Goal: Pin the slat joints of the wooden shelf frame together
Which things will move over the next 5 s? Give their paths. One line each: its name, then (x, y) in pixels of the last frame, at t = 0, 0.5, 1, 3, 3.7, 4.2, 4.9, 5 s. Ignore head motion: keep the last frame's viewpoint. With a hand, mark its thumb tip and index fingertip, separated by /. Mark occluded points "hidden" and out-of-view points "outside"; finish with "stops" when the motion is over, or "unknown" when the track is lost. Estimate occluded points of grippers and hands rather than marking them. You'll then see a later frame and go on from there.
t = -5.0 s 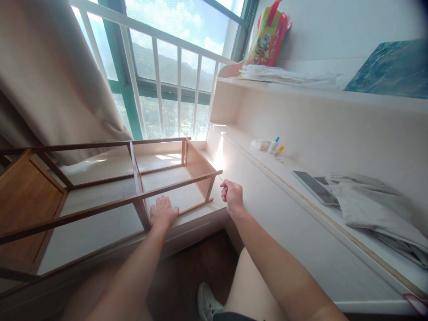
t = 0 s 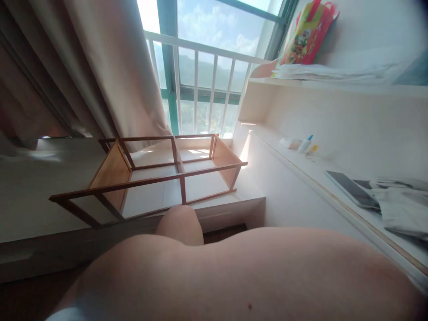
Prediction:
small metal hex key: hidden hidden (280, 250) hidden hidden (234, 218) hidden hidden

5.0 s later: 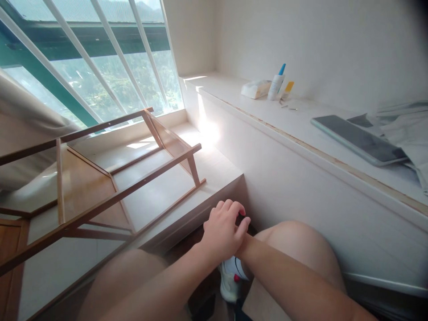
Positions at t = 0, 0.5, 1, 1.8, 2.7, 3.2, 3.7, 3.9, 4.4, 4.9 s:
left hand: (245, 216)/(242, 216) (224, 203)/(223, 212) (232, 209)/(233, 217) (201, 180)/(197, 169) (203, 183)/(201, 170) stops
right hand: (211, 228)/(206, 222) (213, 234)/(212, 236) (209, 227)/(204, 224) (212, 166)/(219, 177) (209, 164)/(215, 174) (208, 165)/(213, 175) (207, 167)/(211, 176) (207, 166)/(211, 176) (205, 169)/(210, 177) (205, 168)/(210, 180)

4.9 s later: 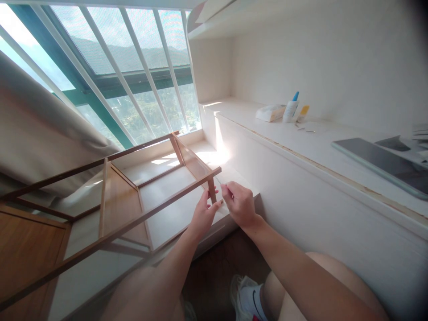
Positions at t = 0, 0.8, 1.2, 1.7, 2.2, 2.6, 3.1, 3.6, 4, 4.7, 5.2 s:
left hand: (220, 201)/(218, 188) (221, 202)/(218, 188) (222, 202)/(218, 188) (221, 202)/(219, 189) (221, 203)/(218, 189) (221, 201)/(218, 188) (221, 202)/(218, 189) (220, 203)/(218, 187) (221, 202)/(218, 189) (222, 202)/(219, 190) (204, 190)/(211, 196)
right hand: (223, 187)/(227, 199) (227, 185)/(232, 199) (229, 183)/(237, 196) (227, 184)/(235, 196) (226, 185)/(234, 197) (227, 185)/(233, 197) (226, 185)/(230, 195) (224, 187)/(229, 197) (226, 183)/(230, 198) (227, 180)/(226, 197) (228, 180)/(227, 197)

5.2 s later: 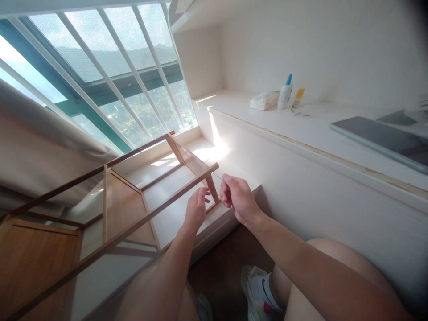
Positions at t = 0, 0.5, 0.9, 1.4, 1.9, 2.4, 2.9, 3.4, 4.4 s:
left hand: (203, 188)/(211, 192) (207, 190)/(211, 198) (212, 193)/(216, 201) (214, 195)/(216, 205) (214, 196)/(216, 207) (217, 197)/(218, 209) (208, 180)/(212, 169) (206, 174)/(214, 163) (206, 176)/(216, 165)
right hand: (224, 175)/(225, 193) (223, 175)/(224, 193) (223, 174)/(223, 191) (223, 175)/(224, 191) (223, 177)/(226, 191) (225, 178)/(229, 192) stops

